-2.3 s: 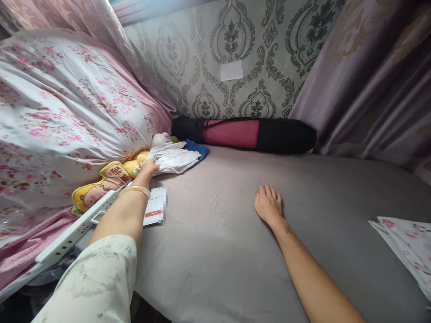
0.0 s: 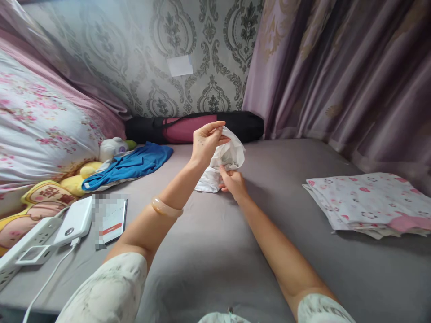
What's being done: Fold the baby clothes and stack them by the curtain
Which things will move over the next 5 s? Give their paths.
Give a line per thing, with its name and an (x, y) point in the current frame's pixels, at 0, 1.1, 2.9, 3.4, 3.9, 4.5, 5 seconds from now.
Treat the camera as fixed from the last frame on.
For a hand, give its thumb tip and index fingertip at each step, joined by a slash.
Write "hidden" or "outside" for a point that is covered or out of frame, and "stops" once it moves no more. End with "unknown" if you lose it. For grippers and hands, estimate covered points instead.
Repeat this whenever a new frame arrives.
white baby shirt with bear print: (222, 161) (224, 177) (207, 162) (224, 155) (215, 162) (227, 163) (216, 191)
left hand: (225, 125)/(226, 123) (196, 155)/(193, 159) (165, 113)/(164, 114) unknown
right hand: (219, 167)/(220, 178) (251, 159)/(250, 160) (260, 116)/(259, 120) (259, 112)/(257, 116) (263, 110)/(262, 115) (266, 117)/(260, 121) (281, 132)/(271, 135)

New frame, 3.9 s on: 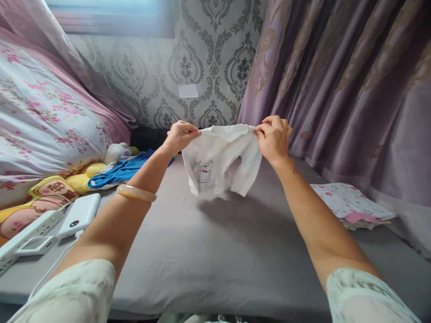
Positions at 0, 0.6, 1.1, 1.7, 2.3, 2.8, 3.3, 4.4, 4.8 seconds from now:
white baby shirt with bear print: (220, 161) (227, 164) (225, 173) (216, 215) (216, 216) (217, 199) (217, 201) (219, 196) (216, 196)
left hand: (199, 132)/(197, 131) (200, 135)/(201, 136) (184, 140)/(188, 136) (196, 170)/(196, 173) (197, 178)/(198, 179) (201, 167)/(200, 169) (207, 169)/(206, 171) (219, 178)/(219, 175) (229, 190)/(229, 187)
right hand: (254, 128)/(253, 132) (256, 133)/(251, 136) (264, 141)/(259, 143) (238, 171)/(241, 177) (235, 179)/(235, 181) (232, 169)/(233, 171) (229, 169)/(228, 170) (256, 185)/(258, 189) (258, 201)/(261, 202)

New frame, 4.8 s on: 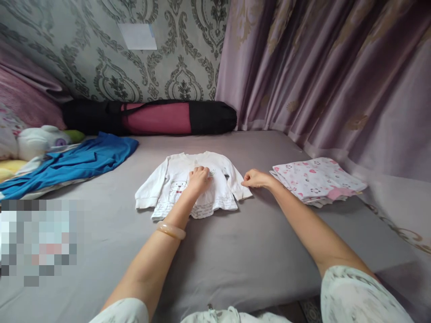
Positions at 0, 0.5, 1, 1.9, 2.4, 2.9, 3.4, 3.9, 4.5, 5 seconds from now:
left hand: (210, 178)/(209, 174) (210, 181)/(211, 176) (215, 183)/(212, 175) (218, 186)/(212, 174) (196, 176)/(195, 170) (160, 181)/(161, 184) (157, 201)/(156, 191) (152, 203)/(156, 193) (117, 173)/(120, 173) (112, 171)/(116, 170)
right hand: (243, 185)/(246, 186) (256, 165)/(255, 164) (259, 168)/(257, 167) (213, 162)/(216, 156) (197, 161)/(205, 153) (175, 167)/(178, 157) (167, 164)/(174, 157) unknown

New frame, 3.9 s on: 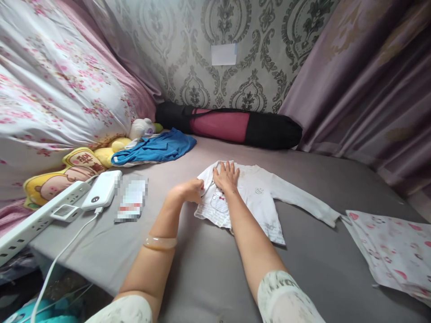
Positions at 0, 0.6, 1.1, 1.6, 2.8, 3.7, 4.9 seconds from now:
left hand: (197, 201)/(201, 192) (180, 166)/(181, 167) (174, 162)/(176, 162) (172, 164)/(171, 162) (194, 167)/(194, 165) (233, 210)/(229, 210) (239, 225)/(237, 226)

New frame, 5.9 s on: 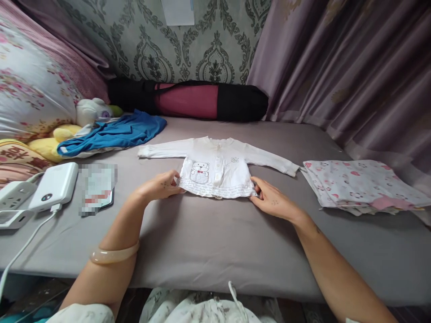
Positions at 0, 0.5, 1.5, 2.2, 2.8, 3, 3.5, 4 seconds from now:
left hand: (184, 190)/(181, 182) (179, 187)/(181, 177) (173, 187)/(182, 186) (240, 170)/(245, 167) (254, 183)/(246, 166) (258, 189)/(246, 166) (233, 189)/(225, 171) (194, 168)/(190, 167)
right hand: (252, 197)/(248, 182) (251, 192)/(250, 185) (262, 194)/(252, 197) (252, 163)/(248, 161) (255, 160)/(252, 161) (256, 160)/(252, 161) (231, 171)/(235, 159) (227, 167)/(229, 164)

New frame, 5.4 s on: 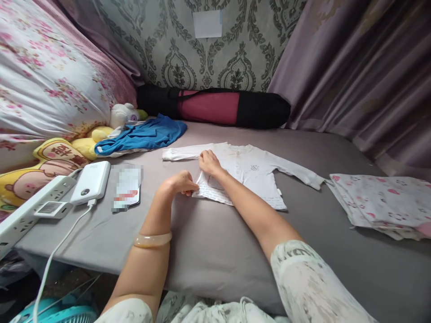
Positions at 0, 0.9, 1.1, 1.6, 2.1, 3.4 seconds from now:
left hand: (197, 190)/(191, 194) (210, 174)/(218, 168) (224, 179)/(228, 172) (229, 184)/(227, 174) (248, 186)/(245, 174) (234, 150)/(233, 146)
right hand: (201, 156)/(201, 157) (225, 174)/(219, 164) (236, 179)/(235, 166) (234, 181)/(235, 169) (250, 176)/(250, 166) (250, 176)/(250, 166)

